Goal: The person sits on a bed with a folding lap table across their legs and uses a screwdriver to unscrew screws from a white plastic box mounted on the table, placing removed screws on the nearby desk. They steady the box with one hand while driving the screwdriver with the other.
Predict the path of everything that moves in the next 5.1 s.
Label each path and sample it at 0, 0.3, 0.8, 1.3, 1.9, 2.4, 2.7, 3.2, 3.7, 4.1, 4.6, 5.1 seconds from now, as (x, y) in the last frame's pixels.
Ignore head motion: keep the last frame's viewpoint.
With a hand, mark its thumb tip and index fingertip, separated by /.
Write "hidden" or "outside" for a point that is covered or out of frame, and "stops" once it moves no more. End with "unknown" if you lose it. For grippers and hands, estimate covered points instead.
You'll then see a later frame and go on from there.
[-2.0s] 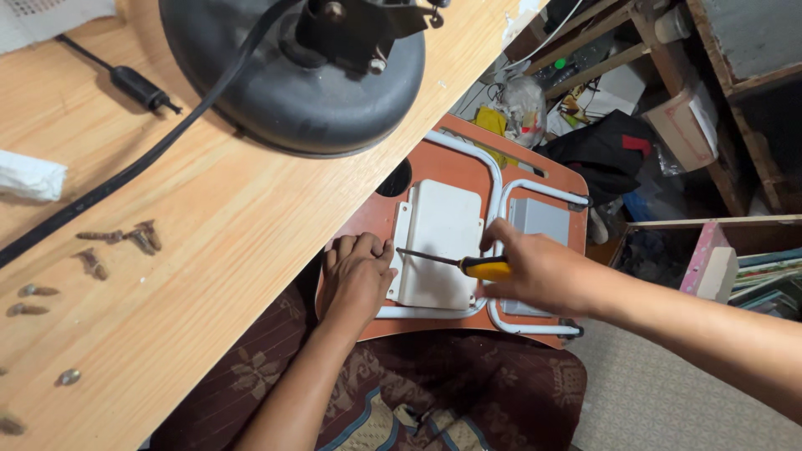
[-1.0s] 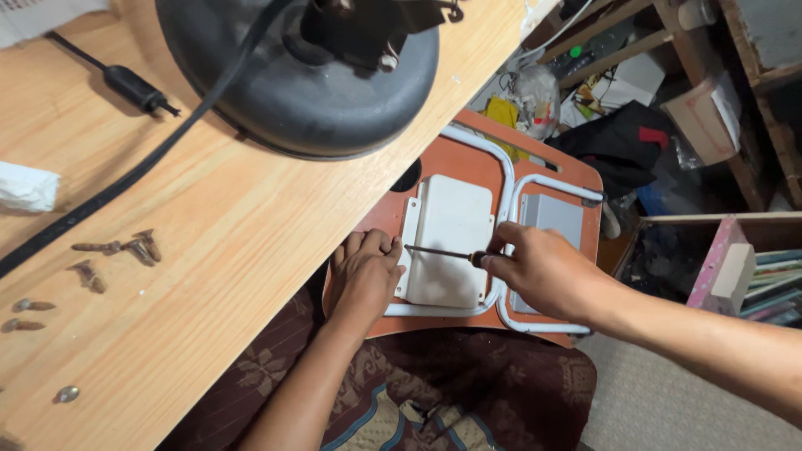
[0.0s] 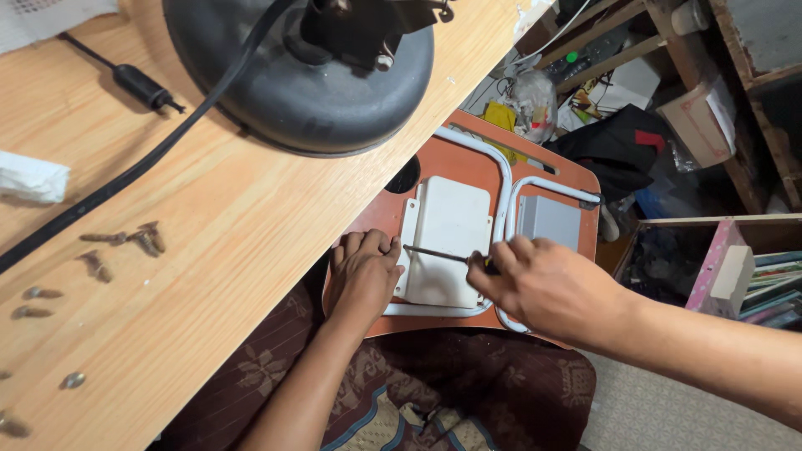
right hand: (514, 289)/(482, 258) (481, 262)/(491, 256) (487, 281)/(492, 261) (505, 284)/(468, 254) (500, 284)/(485, 243) (479, 261)/(493, 252) (507, 288)/(474, 254) (478, 269)/(488, 255) (481, 273)/(482, 255) (486, 285)/(477, 244) (475, 265)/(486, 254) (492, 274)/(483, 249)

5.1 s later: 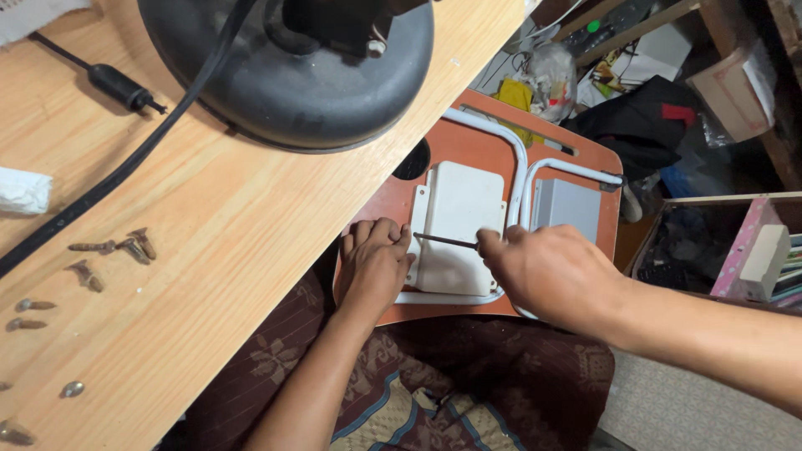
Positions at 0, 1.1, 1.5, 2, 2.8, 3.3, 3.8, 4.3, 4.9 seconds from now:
yellow and black screwdriver: (477, 247) (485, 243) (476, 241) (510, 250) (489, 293) (493, 284) (488, 290) (493, 302) (483, 297)
small metal screw: (14, 433) (14, 433) (14, 433) (14, 433) (14, 433) (14, 433) outside hidden hidden
left hand: (412, 259)/(411, 234) (411, 258)/(412, 232) (412, 258)/(412, 233) (411, 257)/(408, 226) (412, 268)/(426, 235) outside outside outside (282, 399)/(284, 382)
right hand: (505, 263)/(495, 236) (514, 277)/(497, 237) (504, 260)/(482, 234) (525, 275)/(529, 246) (498, 315)/(496, 297) (501, 307)/(499, 290) (498, 315)/(496, 296) (503, 328)/(500, 308) (494, 326)/(494, 303)

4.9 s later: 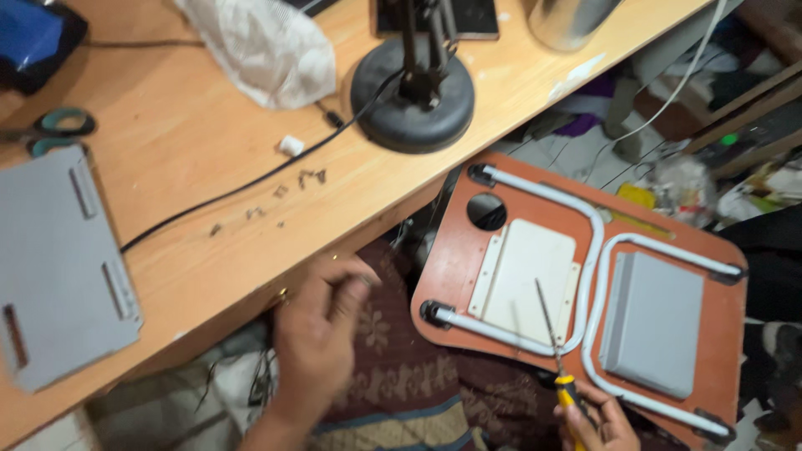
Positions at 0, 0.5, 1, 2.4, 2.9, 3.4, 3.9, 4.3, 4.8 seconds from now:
yellow and black screwdriver: (561, 375) (554, 438) (560, 437) (517, 323) (507, 314) (520, 325) (513, 325) (522, 332) (529, 328)
small metal screw: hidden (483, 313) (473, 325) (471, 308) (465, 303) (464, 303) (462, 302) (466, 305) hidden
left hand: (362, 286)/(366, 280) (465, 315)/(476, 308) (471, 320)/(469, 299) (473, 325)/(476, 316) (466, 313)/(476, 303) (473, 313)/(472, 316) (464, 314)/(468, 302) (474, 318)/(469, 305) (477, 317)/(477, 312)
right hand: (569, 408)/(574, 387) outside/(575, 444) outside/(579, 439) (544, 352)/(524, 318) (521, 322)/(518, 310) (536, 350)/(538, 311) (516, 324)/(533, 336) (544, 359)/(541, 328) (535, 320)/(544, 338)

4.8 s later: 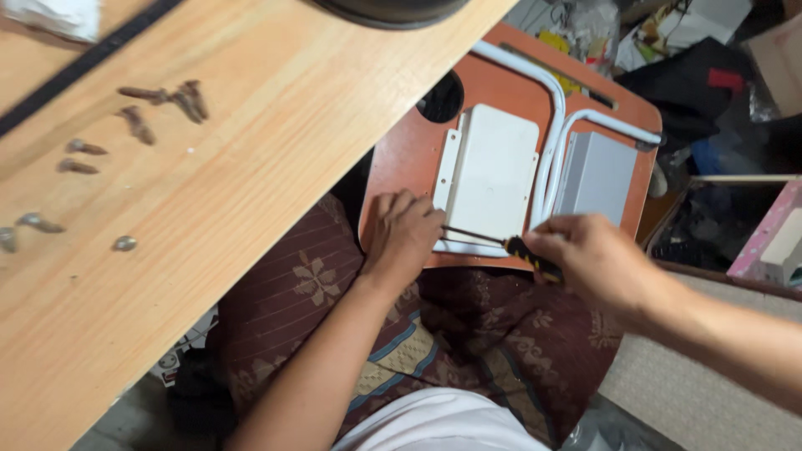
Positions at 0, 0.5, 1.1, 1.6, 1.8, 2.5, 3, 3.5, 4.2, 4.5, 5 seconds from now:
left hand: (439, 229)/(439, 224) (435, 227)/(435, 227) (428, 222)/(361, 145) (429, 220)/(363, 145) (429, 223)/(364, 144) (426, 226)/(364, 140) (424, 228)/(390, 129) stops
right hand: (521, 239)/(523, 250) (540, 286)/(522, 239) (534, 282)/(532, 240) (526, 260)/(527, 251) (523, 263)/(528, 241) (526, 269)/(531, 242) (529, 269)/(529, 253) (547, 286)/(519, 239) (545, 281)/(525, 241) (537, 275)/(535, 233) (520, 257)/(529, 254)

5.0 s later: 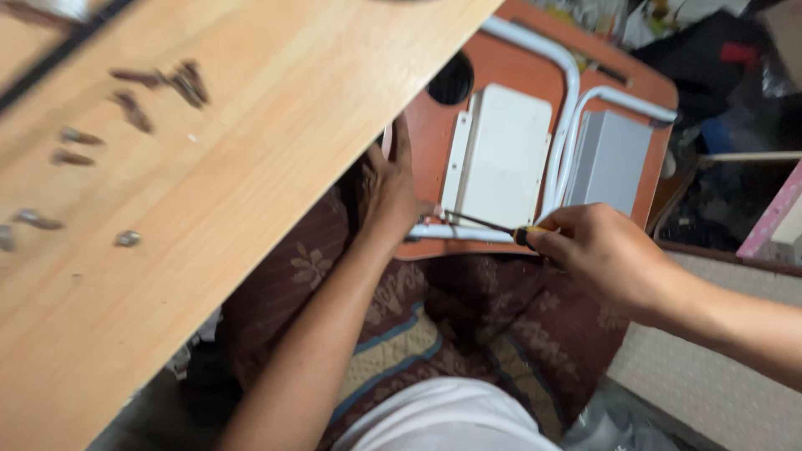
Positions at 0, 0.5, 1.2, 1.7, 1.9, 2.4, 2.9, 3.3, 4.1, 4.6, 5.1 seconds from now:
right hand: (535, 243)/(544, 240) (553, 267)/(526, 222) (558, 271)/(538, 230) (574, 283)/(524, 225) (544, 260)/(537, 230) (561, 267)/(532, 216) (567, 275)/(522, 225) (537, 252)/(537, 217) (558, 272)/(531, 225) (539, 246)/(542, 221) (541, 248)/(536, 218)

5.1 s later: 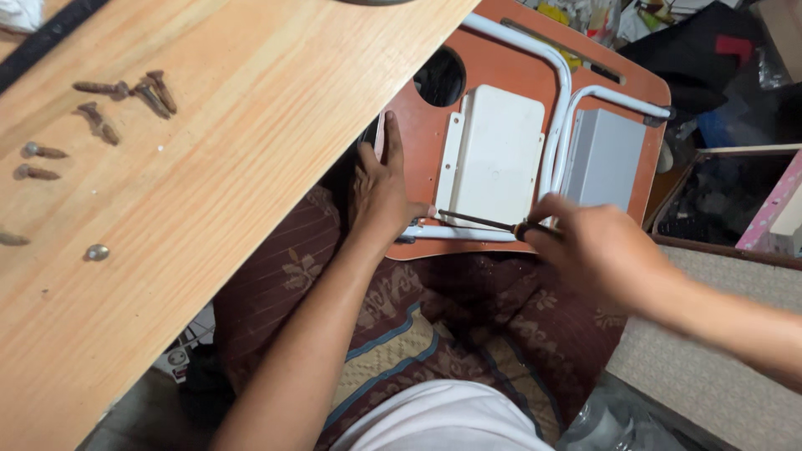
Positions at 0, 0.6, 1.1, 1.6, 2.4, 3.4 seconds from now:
right hand: (538, 248)/(533, 217) (554, 263)/(524, 219) (566, 274)/(529, 220) (534, 252)/(533, 213) (558, 271)/(519, 219) (535, 254)/(529, 219)

